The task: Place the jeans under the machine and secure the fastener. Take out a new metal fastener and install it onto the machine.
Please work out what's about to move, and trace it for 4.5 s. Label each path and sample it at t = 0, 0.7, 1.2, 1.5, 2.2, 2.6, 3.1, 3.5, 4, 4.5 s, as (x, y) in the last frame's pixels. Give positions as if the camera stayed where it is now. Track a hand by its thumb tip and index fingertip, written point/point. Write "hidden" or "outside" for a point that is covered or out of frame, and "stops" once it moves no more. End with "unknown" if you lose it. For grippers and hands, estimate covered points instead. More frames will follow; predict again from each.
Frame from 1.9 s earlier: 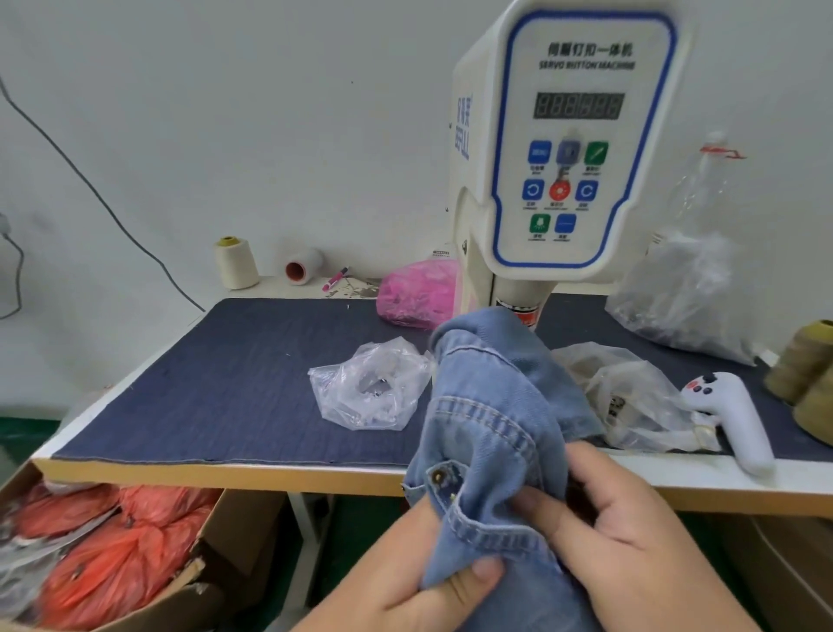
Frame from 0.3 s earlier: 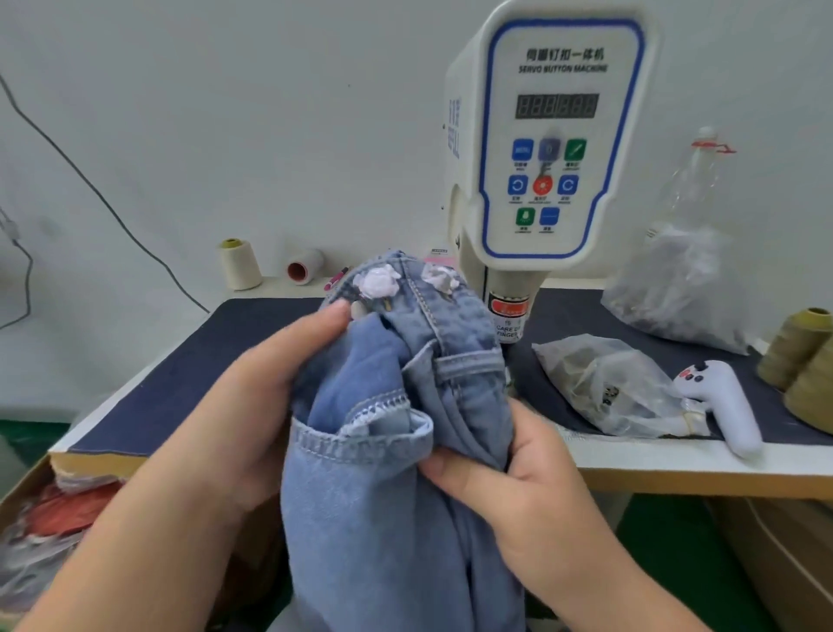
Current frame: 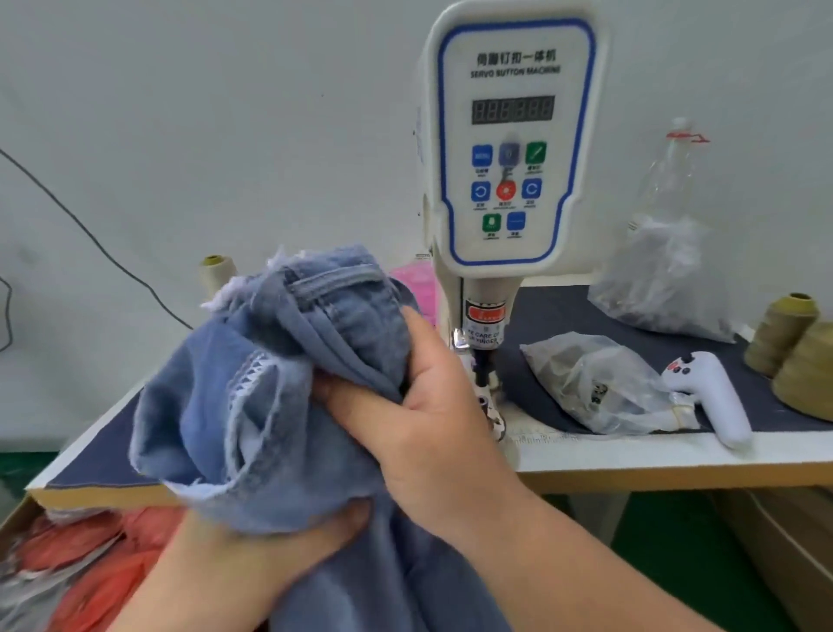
blue denim jeans: (306, 430) (268, 403) (278, 383) stops
small metal fastener tack: hidden hidden hidden hidden hidden (378, 367) (475, 391) (479, 395) stops
right hand: (318, 378)/(317, 323) (597, 418)/(571, 411) (610, 402)/(588, 408) (611, 400)/(594, 406) (610, 394)/(599, 394) (610, 392)/(605, 388) (610, 393)/(604, 390) (610, 393)/(604, 391) (610, 392)/(604, 390) (612, 383)/(605, 381)

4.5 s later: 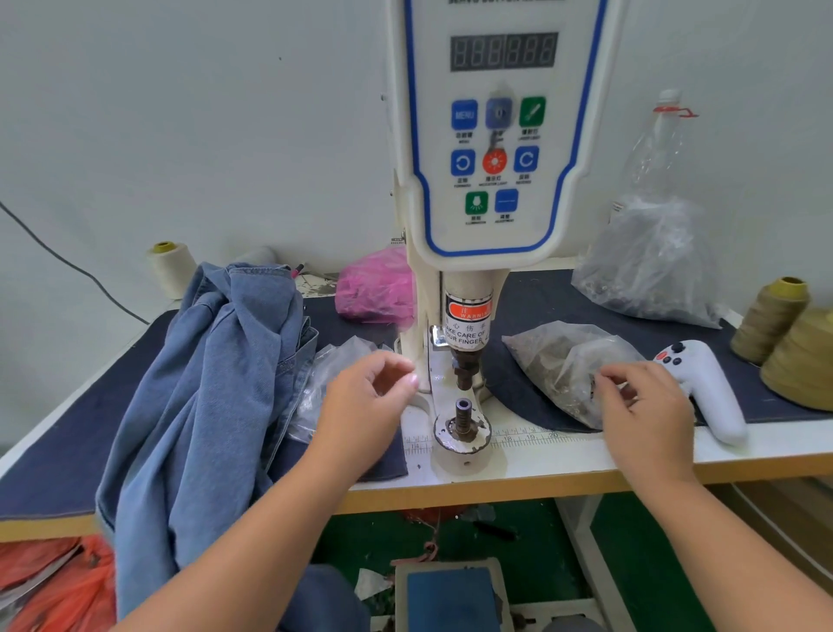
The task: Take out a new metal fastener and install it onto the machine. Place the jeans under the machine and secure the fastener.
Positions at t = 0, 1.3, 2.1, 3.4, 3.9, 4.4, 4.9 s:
blue denim jeans: (211, 424) (211, 424) (211, 424) (204, 421) (254, 449) (412, 537) (514, 555)
small metal fastener cap: (600, 377) (465, 395) (463, 390) hidden hidden hidden hidden
left hand: (414, 377)/(420, 377) (371, 389)/(370, 387) (370, 393)/(370, 388) (202, 294)/(180, 272) unknown
right hand: (603, 378)/(595, 376) (463, 398)/(474, 378) (476, 411)/(478, 374) (525, 424)/(514, 400) (463, 434)/(445, 433) (583, 439)/(572, 342) (637, 467)/(659, 400)

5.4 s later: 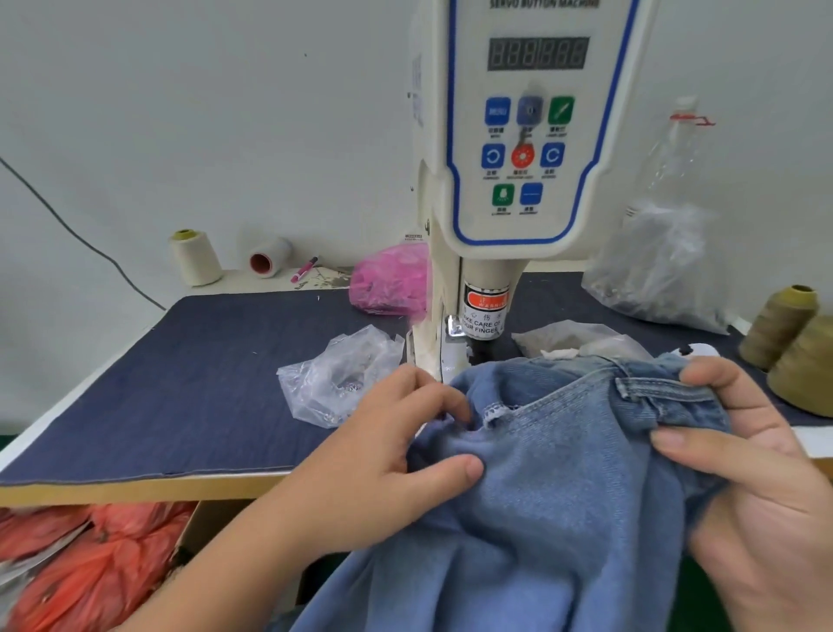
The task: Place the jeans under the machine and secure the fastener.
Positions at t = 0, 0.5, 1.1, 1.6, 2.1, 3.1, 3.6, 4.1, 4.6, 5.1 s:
blue denim jeans: (553, 495) (523, 549) (580, 543) (570, 538) (525, 533) (576, 518) (560, 532) (517, 554) (537, 513) (476, 474)
left hand: (484, 466)/(483, 436) (563, 480)/(543, 484) (547, 515)/(514, 459) (546, 505)/(574, 473) (544, 587)/(606, 498) (521, 504)/(536, 447) (532, 534)/(528, 514) (533, 516)/(526, 469) (498, 486)/(496, 467) (438, 393)/(461, 385)
right hand: (661, 450)/(709, 401) (594, 455)/(605, 380) (658, 471)/(630, 468) (613, 444)/(588, 439) (532, 595)/(501, 529) (569, 525)/(618, 466) (613, 481)/(633, 472) (523, 547)/(502, 510) (547, 419)/(518, 423) (502, 377)/(497, 387)

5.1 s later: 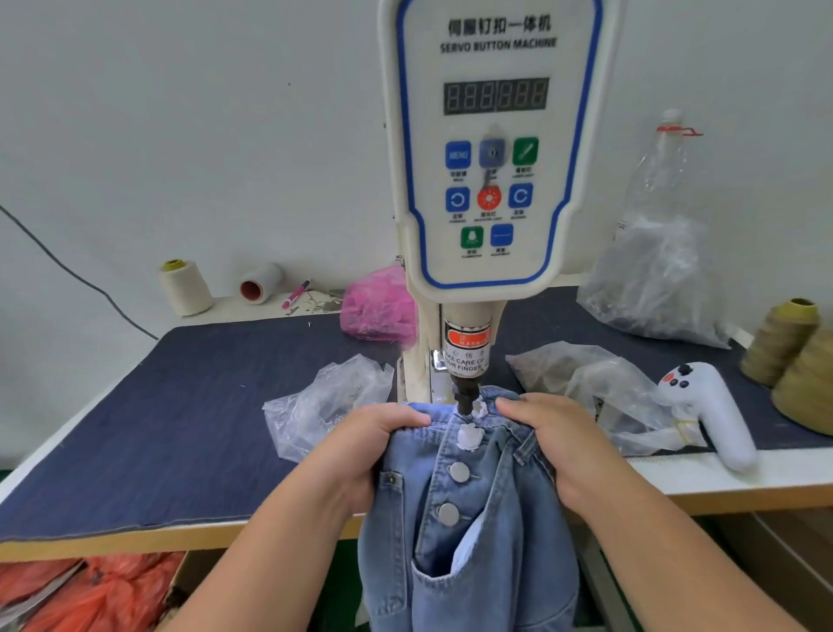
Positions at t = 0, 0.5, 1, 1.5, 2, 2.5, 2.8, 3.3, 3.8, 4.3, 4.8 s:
blue denim jeans: (466, 521) (485, 509) (478, 512) (470, 509) (478, 497) (480, 503) (476, 507) (472, 506) (474, 507) (473, 517) (479, 517)
left hand: (426, 430)/(450, 419) (452, 454)/(413, 407) (432, 421)/(421, 423) (427, 379)/(430, 375) (457, 408)/(437, 366) (467, 405)/(436, 372) (467, 405)/(437, 377) (448, 409)/(441, 382) (438, 406)/(421, 378) (441, 397)/(424, 380) (441, 399)/(427, 382)
right hand: (494, 408)/(488, 419) (485, 370)/(488, 381) (490, 364)/(475, 379) (504, 459)/(490, 414) (495, 399)/(494, 381) (498, 394)/(524, 348) (500, 450)/(488, 439) (518, 392)/(519, 404) (501, 399)/(504, 409) (507, 390)/(513, 406) (518, 408)/(523, 417)

